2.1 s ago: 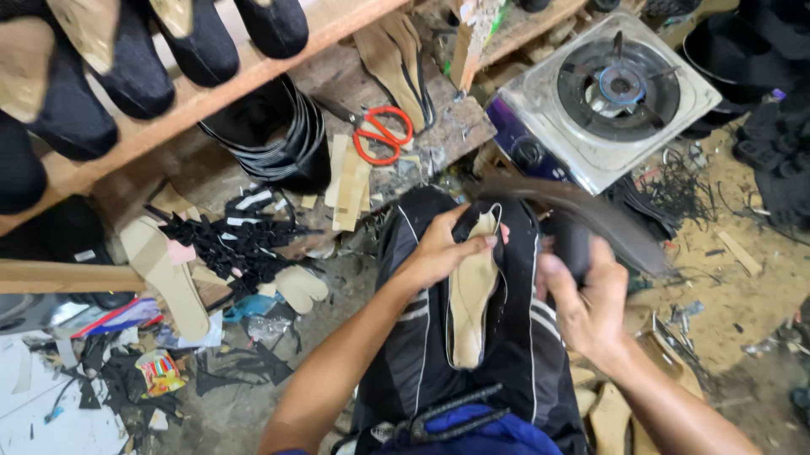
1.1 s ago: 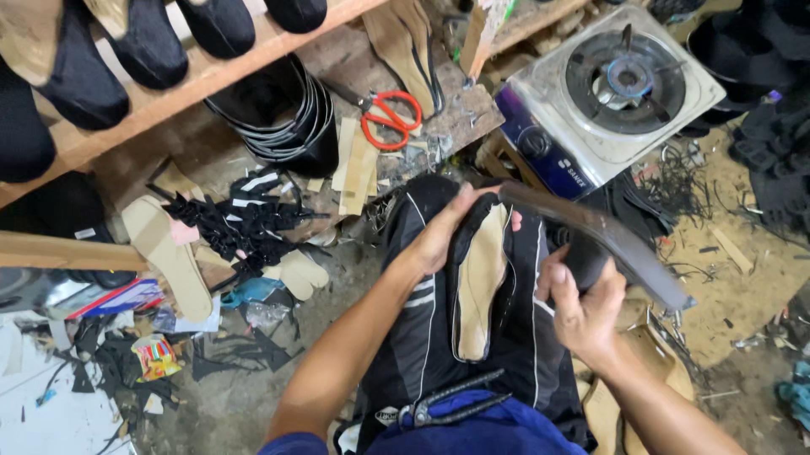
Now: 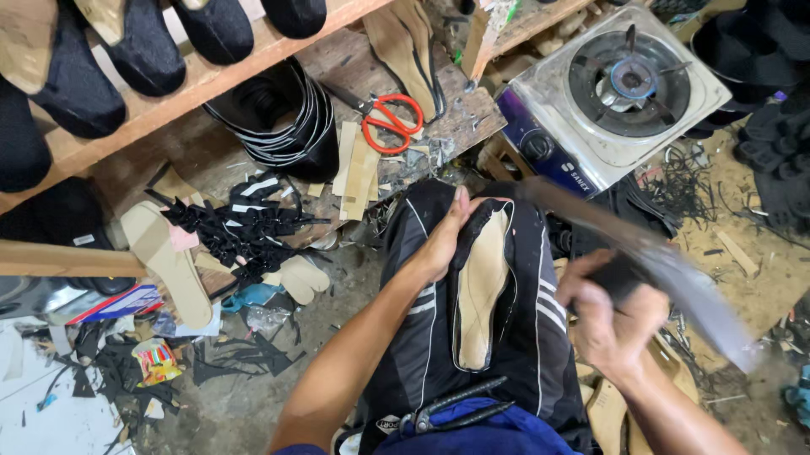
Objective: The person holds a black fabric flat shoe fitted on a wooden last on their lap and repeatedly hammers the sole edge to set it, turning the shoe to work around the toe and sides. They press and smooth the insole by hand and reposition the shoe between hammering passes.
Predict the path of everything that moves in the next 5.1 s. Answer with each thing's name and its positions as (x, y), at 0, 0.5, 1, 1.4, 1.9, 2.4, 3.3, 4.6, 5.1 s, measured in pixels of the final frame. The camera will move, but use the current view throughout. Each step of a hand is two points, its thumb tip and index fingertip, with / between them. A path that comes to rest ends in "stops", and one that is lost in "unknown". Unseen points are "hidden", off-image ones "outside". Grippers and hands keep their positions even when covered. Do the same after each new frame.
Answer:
black flat shoe on wooden last: (483, 286) (482, 293) (474, 299) (501, 226) (528, 261) (548, 284) (521, 251) (524, 266) (508, 269)
metal hammer with black handle: (628, 259) (527, 222) (536, 444) outside stops
metal lasting pincers: (453, 408) (453, 408) (453, 408) (449, 428) (550, 340) (599, 313) (518, 248) (515, 275) (495, 289)
left hand: (457, 193)/(497, 199) (463, 196)/(481, 187) (478, 266)/(477, 237) (507, 215)/(484, 170) (503, 233)/(521, 193) (549, 292)/(567, 242) (504, 231)/(522, 168) (507, 269)/(516, 178) (501, 277)/(498, 204)
right hand: (558, 271)/(557, 262) (526, 247)/(538, 255) (563, 411)/(570, 399) (458, 444)/(458, 413) (544, 371)/(551, 360) (593, 364)/(566, 323) (545, 285)/(552, 271) (526, 319)/(544, 303) (508, 333)/(524, 320)

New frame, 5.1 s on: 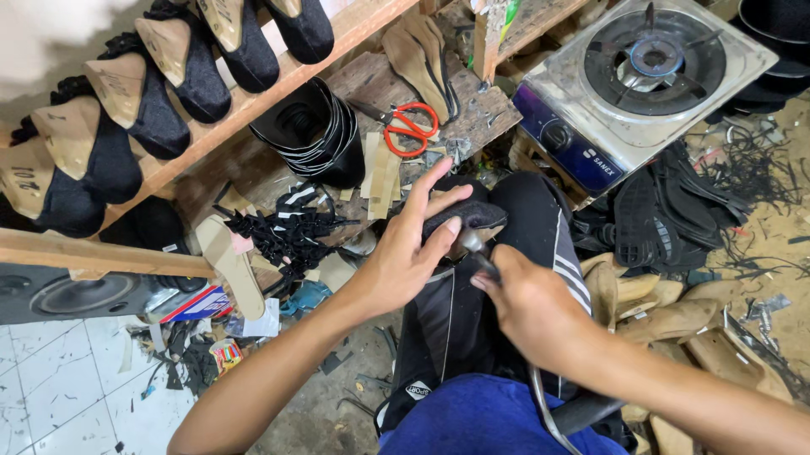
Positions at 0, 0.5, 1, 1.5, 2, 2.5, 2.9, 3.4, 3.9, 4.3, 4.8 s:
black flat shoe on wooden last: (458, 220) (446, 228) (439, 225) (443, 219) (490, 253) (495, 240) (489, 240) (487, 251) (478, 248) stops
metal hammer with black handle: (564, 417) (564, 417) (564, 417) (564, 417) (565, 415) (590, 218) (521, 173) (516, 181) (506, 202) (510, 205) (492, 160)
metal lasting pincers: (482, 257) (467, 270) (459, 271) (450, 367) (467, 374) stops
left hand: (452, 226)/(446, 164) (443, 237)/(437, 184) (430, 240)/(420, 183) (428, 243)/(429, 207) (513, 177)/(520, 184) (479, 143)/(521, 185) (472, 144)/(513, 188) (471, 155)/(508, 193) (463, 151)/(502, 189) stops
right hand: (478, 286)/(494, 274) (458, 292)/(474, 282) (448, 299)/(452, 292) (467, 392)/(454, 357) (623, 421)/(584, 376) (561, 239)/(546, 225) (527, 229)/(519, 231) (519, 230)/(525, 226) (541, 249)/(543, 264) (523, 256)/(534, 249) (528, 212)/(535, 229)

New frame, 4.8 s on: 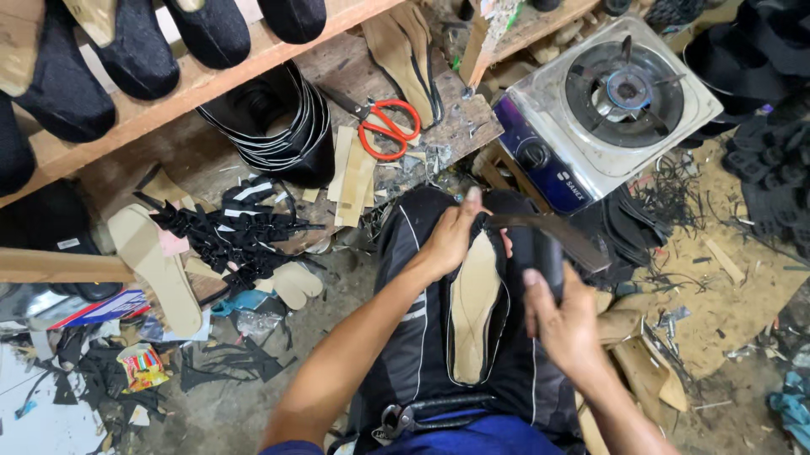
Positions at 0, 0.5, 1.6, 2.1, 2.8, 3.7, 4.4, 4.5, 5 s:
black flat shoe on wooden last: (476, 301) (479, 302) (537, 285) (503, 326) (506, 327) (520, 331) (513, 239) (517, 241) (554, 268)
metal hammer with black handle: (542, 240) (607, 264) (546, 448) stops
metal lasting pincers: (435, 415) (435, 415) (435, 415) (435, 415) (435, 415) (435, 415) (467, 363) (505, 326) (552, 287)
left hand: (473, 192)/(501, 235) (467, 194)/(502, 237) (493, 315)/(497, 254) (457, 314)/(484, 315) (513, 332)/(516, 251) (533, 339)/(526, 271) (530, 244)/(524, 171) (533, 250)/(533, 185) (542, 292)/(585, 243)
right hand: (542, 274)/(545, 290) (551, 273)/(546, 281) (528, 410)/(564, 351) (524, 425)/(530, 429) (501, 314)/(516, 251) (540, 353)/(546, 337) (476, 409)/(477, 383) (523, 389)/(509, 366) (578, 356)/(584, 339)

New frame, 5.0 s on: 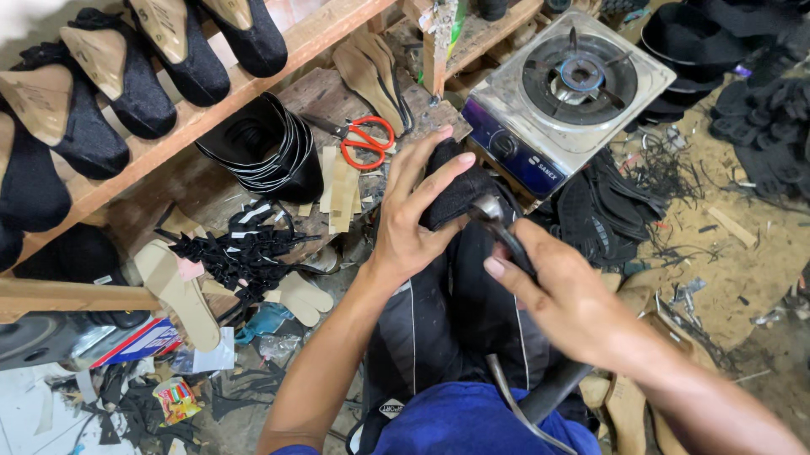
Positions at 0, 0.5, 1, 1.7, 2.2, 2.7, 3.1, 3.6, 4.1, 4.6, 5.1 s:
black flat shoe on wooden last: (461, 190) (441, 186) (453, 257) (436, 220) (448, 208) (454, 203) (450, 202) (442, 224) (436, 224) (436, 227) (445, 217)
metal lasting pincers: (504, 235) (470, 266) (532, 274) (515, 269) (487, 265) (507, 237) (491, 233) (452, 279) (444, 273) (461, 258) (466, 247)
left hand: (464, 219)/(468, 157) (463, 204)/(445, 147) (473, 286)/(418, 209) (409, 248)/(376, 230) (439, 219)/(438, 194) (454, 230)/(453, 191) (420, 244)/(415, 202) (413, 266)/(416, 235) (413, 271)/(412, 229) (425, 257)/(419, 225) (441, 239)/(443, 198)
right hand: (499, 264)/(507, 254) (470, 290)/(465, 280) (472, 287)/(501, 248) (495, 261)/(510, 260) (481, 262)/(465, 253) (492, 246)/(493, 247) (474, 240)/(482, 244) (442, 294)/(442, 275) (437, 284)/(453, 274) (481, 292)/(477, 271) (492, 268)/(489, 258)

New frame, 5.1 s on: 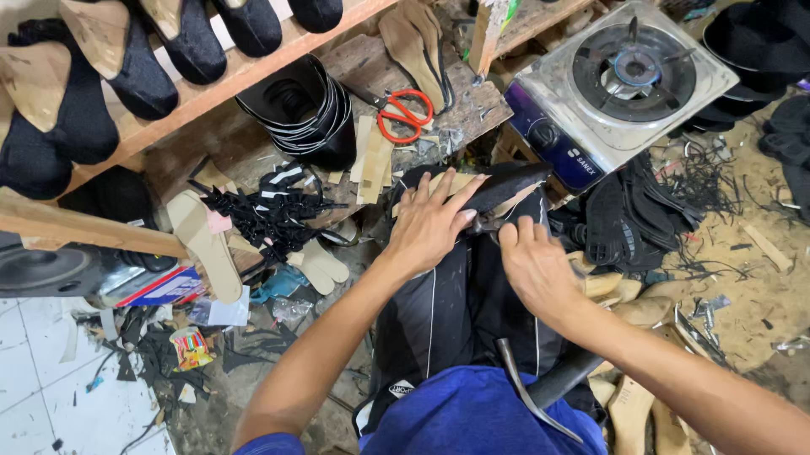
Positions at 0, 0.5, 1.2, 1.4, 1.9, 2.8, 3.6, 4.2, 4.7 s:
black flat shoe on wooden last: (478, 195) (486, 192) (484, 182) (486, 181) (491, 177) (497, 186) (482, 178) (472, 161) (474, 166)
metal hammer with black handle: (542, 392) (542, 392) (542, 392) (542, 392) (539, 387) (612, 214) (531, 189) (509, 205) (472, 210)
metal lasting pincers: (494, 230) (508, 218) (518, 215) (522, 234) (476, 346) stops
left hand: (471, 216)/(479, 175) (485, 205)/(489, 165) (505, 183)/(508, 155) (509, 182)/(511, 154) (515, 181)/(515, 159) (505, 195)/(510, 163) (473, 190)/(451, 160) (433, 182)/(425, 152) (432, 192)/(421, 159)
right hand: (519, 253)/(517, 241) (541, 245)/(537, 229) (537, 228)/(541, 211) (523, 258)/(526, 246) (580, 364)/(554, 341) (579, 207)/(568, 215) (509, 210)/(512, 204) (473, 204)/(477, 211) (458, 230)/(470, 230)

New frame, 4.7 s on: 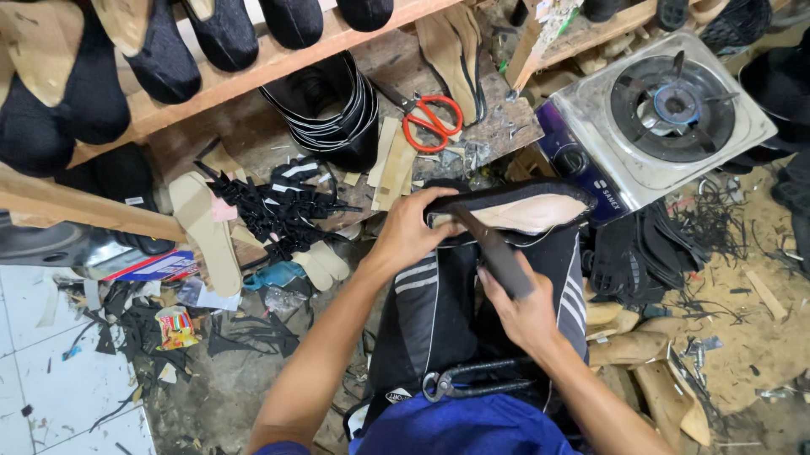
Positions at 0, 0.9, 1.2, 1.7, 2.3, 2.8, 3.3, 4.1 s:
black flat shoe on wooden last: (509, 210) (518, 237) (508, 241) (503, 234) (504, 237) (509, 242) (512, 236) (516, 256)
metal hammer with black handle: (499, 255) (553, 447) stops
metal lasting pincers: (476, 380) (458, 380) (513, 314) (506, 271) (506, 268) (535, 255) (532, 292) (483, 295)
left hand: (459, 231)/(452, 193) (504, 256)/(510, 215) (486, 241)/(495, 221) (481, 258)/(495, 228) (507, 246)/(505, 217) (510, 255)/(525, 211) (541, 237)/(542, 199) (472, 301)/(493, 256)
right hand: (482, 276)/(494, 276) (486, 403)/(487, 383) (523, 319)/(509, 316) (507, 294)/(519, 291) (507, 291)/(525, 290) (546, 290)/(561, 281) (559, 326)/(559, 315) (480, 323)/(489, 316)

